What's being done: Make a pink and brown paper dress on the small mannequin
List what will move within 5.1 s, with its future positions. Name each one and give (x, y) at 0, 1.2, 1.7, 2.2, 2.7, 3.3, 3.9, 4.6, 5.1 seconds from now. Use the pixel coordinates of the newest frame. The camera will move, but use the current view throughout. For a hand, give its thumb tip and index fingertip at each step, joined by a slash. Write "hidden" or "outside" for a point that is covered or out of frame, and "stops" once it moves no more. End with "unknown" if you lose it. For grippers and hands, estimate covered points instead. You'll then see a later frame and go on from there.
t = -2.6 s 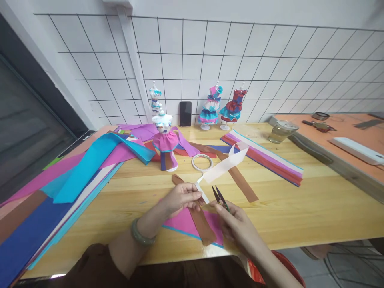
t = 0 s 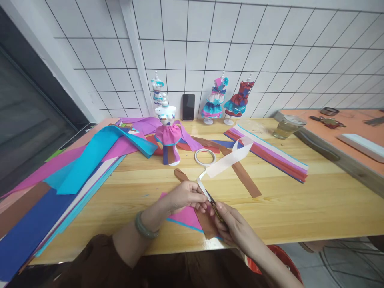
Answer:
yellow-handled thread snips: (215, 210) (213, 205) (217, 200) (215, 202) (215, 203) (215, 204) (226, 205) (225, 199) (226, 199)
left hand: (211, 200)/(207, 200) (212, 199)/(207, 201) (212, 197)/(208, 193) (208, 190)/(204, 192) (208, 191)/(205, 193) (208, 190)/(205, 193) (206, 187)/(202, 191) (207, 194)/(206, 196) (206, 193)/(205, 194)
right hand: (217, 202)/(214, 217) (214, 204)/(217, 220) (218, 202)/(220, 217) (217, 204)/(219, 219) (217, 204)/(219, 221) (218, 204)/(218, 221) (228, 199)/(218, 210) (214, 201)/(214, 208) (215, 202)/(218, 213)

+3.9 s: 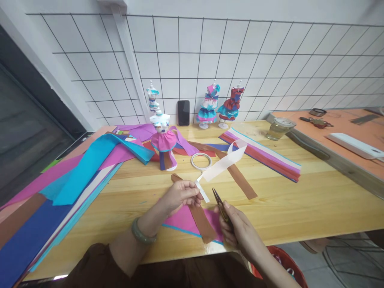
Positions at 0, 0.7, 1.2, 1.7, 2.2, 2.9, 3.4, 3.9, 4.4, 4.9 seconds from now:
yellow-handled thread snips: (222, 208) (220, 202) (221, 202) (218, 205) (216, 212) (215, 215) (214, 213) (212, 206) stops
left hand: (202, 191)/(198, 195) (203, 198)/(202, 200) (202, 197)/(201, 198) (203, 199)/(202, 200) (203, 192)/(199, 193) (207, 197)/(202, 199) (210, 199)/(203, 201) (211, 201)/(207, 202) stops
right hand: (224, 201)/(215, 214) (210, 204)/(211, 212) (211, 205)/(215, 216) (209, 205)/(207, 210) (217, 205)/(212, 222) (214, 202)/(207, 217) (214, 203)/(209, 219) (216, 205)/(213, 222) (216, 205)/(213, 223) (215, 206)/(217, 225)

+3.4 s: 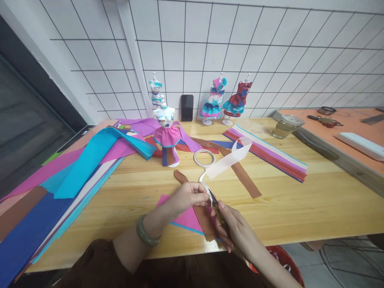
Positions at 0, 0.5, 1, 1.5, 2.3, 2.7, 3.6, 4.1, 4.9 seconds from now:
yellow-handled thread snips: (218, 211) (216, 204) (216, 203) (215, 204) (222, 206) (218, 208) (221, 215) (220, 218) (219, 212)
white double-sided tape strip: (207, 190) (209, 191) (209, 191) (209, 191) (217, 193) (212, 196) (210, 194) (211, 193) (213, 196)
left hand: (214, 197)/(207, 199) (216, 199)/(211, 200) (216, 199)/(211, 200) (217, 200)/(212, 200) (214, 196)/(214, 191) (213, 191)/(210, 192) (213, 190)/(209, 193) (212, 194)/(210, 197) (217, 196)/(212, 200)
right hand: (219, 202)/(213, 217) (220, 203)/(216, 220) (220, 203)/(216, 221) (219, 205)/(220, 223) (225, 204)/(226, 221) (221, 209)/(222, 224) (221, 204)/(214, 219) (220, 202)/(212, 214) (220, 204)/(214, 220)

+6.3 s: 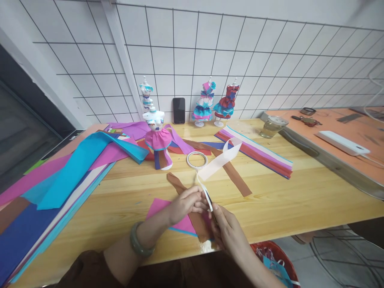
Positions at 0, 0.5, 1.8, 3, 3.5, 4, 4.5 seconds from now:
yellow-handled thread snips: (212, 207) (211, 213) hidden (236, 198) stops
white double-sided tape strip: (207, 196) (202, 200) (198, 198) (197, 194) (199, 195) (198, 202) (199, 203)
pale pink paper strip: (221, 160) (221, 160) (225, 159) (214, 166) stops
left hand: (205, 193)/(206, 200) (206, 191)/(202, 196) (195, 185)/(197, 191) (198, 184)/(196, 189) (193, 180)/(198, 188) (198, 181)/(202, 187) (200, 188)/(200, 179)
right hand: (212, 203)/(211, 221) (211, 207)/(205, 221) (201, 178)/(197, 173) (195, 199)/(199, 214) (197, 205)/(199, 215) (192, 215)/(202, 225) (196, 221)/(205, 230)

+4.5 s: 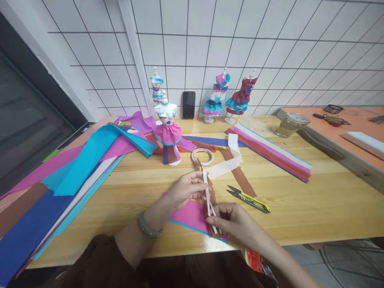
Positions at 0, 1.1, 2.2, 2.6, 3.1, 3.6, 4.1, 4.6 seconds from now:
yellow-handled thread snips: (249, 199) (245, 199) (236, 207) (234, 209) (232, 209) (238, 208) (228, 217) (225, 215)
white double-sided tape strip: (209, 202) (212, 197) (210, 197) (212, 196) (212, 196) (210, 194) (208, 192) (209, 191)
left hand: (210, 186)/(210, 176) (203, 179)/(205, 184) (204, 178)/(203, 184) (203, 177)/(204, 184) (202, 177)/(204, 181) (203, 176)/(203, 180) (204, 176)/(206, 182) (206, 177)/(208, 184)
right hand: (205, 220)/(214, 229) (244, 205)/(240, 202) (220, 210)/(221, 218) (222, 210)/(222, 220) (221, 209)/(220, 218) (235, 203)/(227, 211) (226, 202)/(221, 220) (222, 199)/(217, 217)

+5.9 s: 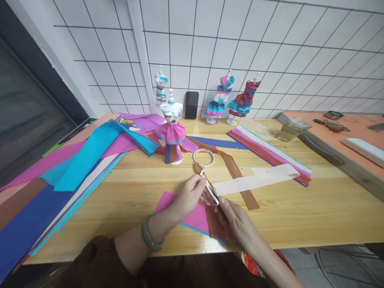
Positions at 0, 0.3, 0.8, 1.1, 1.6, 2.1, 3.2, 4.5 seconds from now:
yellow-handled thread snips: (219, 202) (218, 201) (217, 200) (217, 200) (220, 199) (221, 199) (228, 211) (233, 213)
white double-sided tape strip: (211, 190) (210, 191) (211, 191) (211, 191) (213, 192) (215, 192) (217, 198) (216, 197)
left hand: (210, 178)/(209, 188) (208, 179)/(208, 187) (209, 179)/(209, 187) (209, 179)/(208, 187) (209, 180)/(213, 186) (205, 178)/(212, 191) (212, 186)/(210, 188) (209, 182)/(207, 185)
right hand: (219, 197)/(218, 216) (219, 198)/(219, 215) (219, 198)/(221, 215) (218, 198)/(221, 215) (221, 198)/(224, 214) (223, 197)/(223, 211) (227, 204)/(231, 225) (231, 203)/(240, 230)

